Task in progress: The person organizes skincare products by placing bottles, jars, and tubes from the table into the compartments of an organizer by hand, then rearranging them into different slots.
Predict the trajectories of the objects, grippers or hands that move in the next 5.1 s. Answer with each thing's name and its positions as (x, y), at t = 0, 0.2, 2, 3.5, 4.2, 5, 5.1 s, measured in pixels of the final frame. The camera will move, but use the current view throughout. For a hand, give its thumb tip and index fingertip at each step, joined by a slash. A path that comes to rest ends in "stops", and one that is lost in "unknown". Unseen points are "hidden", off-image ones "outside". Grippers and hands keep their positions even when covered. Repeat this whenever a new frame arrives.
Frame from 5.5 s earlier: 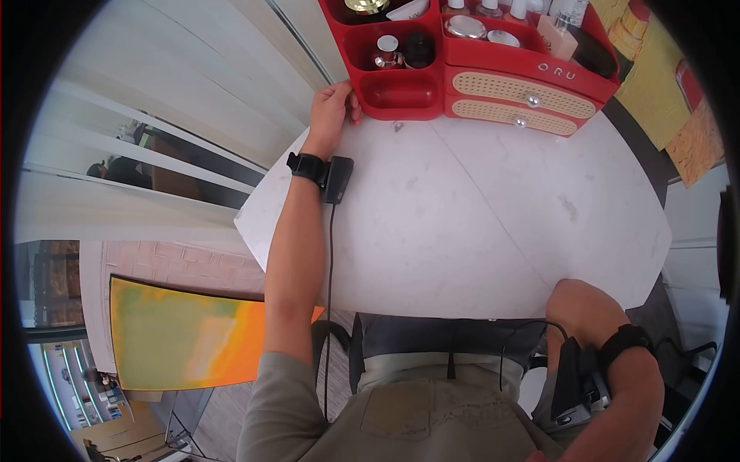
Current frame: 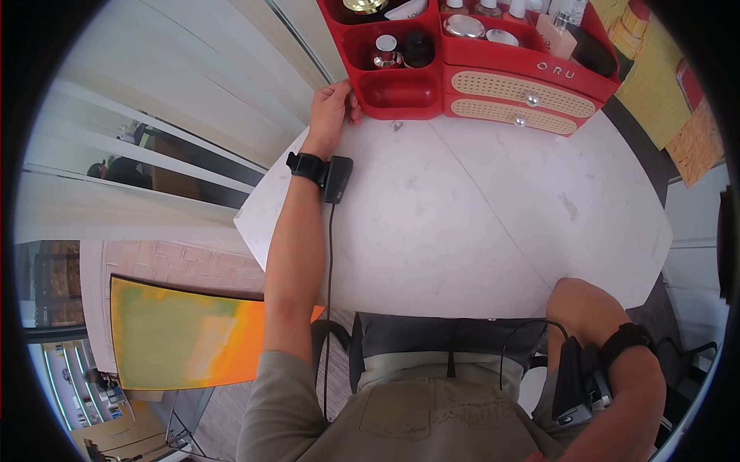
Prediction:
dark dropper bottle with white label: (416, 50) (416, 50) (416, 50) (416, 50) (416, 50) (422, 27) (421, 22)
small red bottle with silver cap: (387, 54) (387, 54) (387, 54) (387, 54) (388, 55) (408, 47) (411, 46)
gold-topped pump bottle: (364, 3) (364, 3) outside outside stops

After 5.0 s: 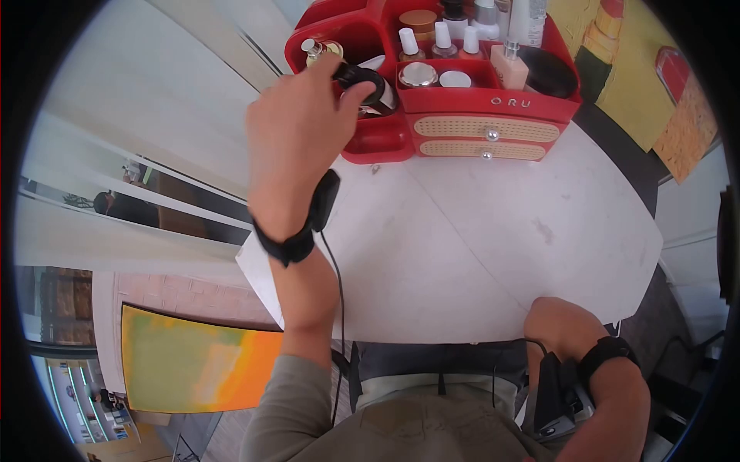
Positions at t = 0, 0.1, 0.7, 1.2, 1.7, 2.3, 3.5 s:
dark dropper bottle with white label: (370, 90) (362, 92) (393, 170) (407, 174) (407, 174) (407, 174) (347, 105)
small red bottle with silver cap: (370, 102) (372, 101) (384, 96) (379, 102) (347, 108) (333, 107) hidden
left hand: (363, 87)/(342, 77) (351, 82)/(321, 73) (395, 148)/(382, 128) (379, 100)/(364, 94) (347, 105)/(340, 93) (409, 161)/(396, 132) (339, 90)/(333, 73)
right hand: (380, 298)/(317, 211) (366, 292)/(305, 210) (451, 395)/(378, 336) (448, 394)/(366, 345) (405, 370)/(313, 322) (482, 427)/(408, 420) (532, 445)/outside

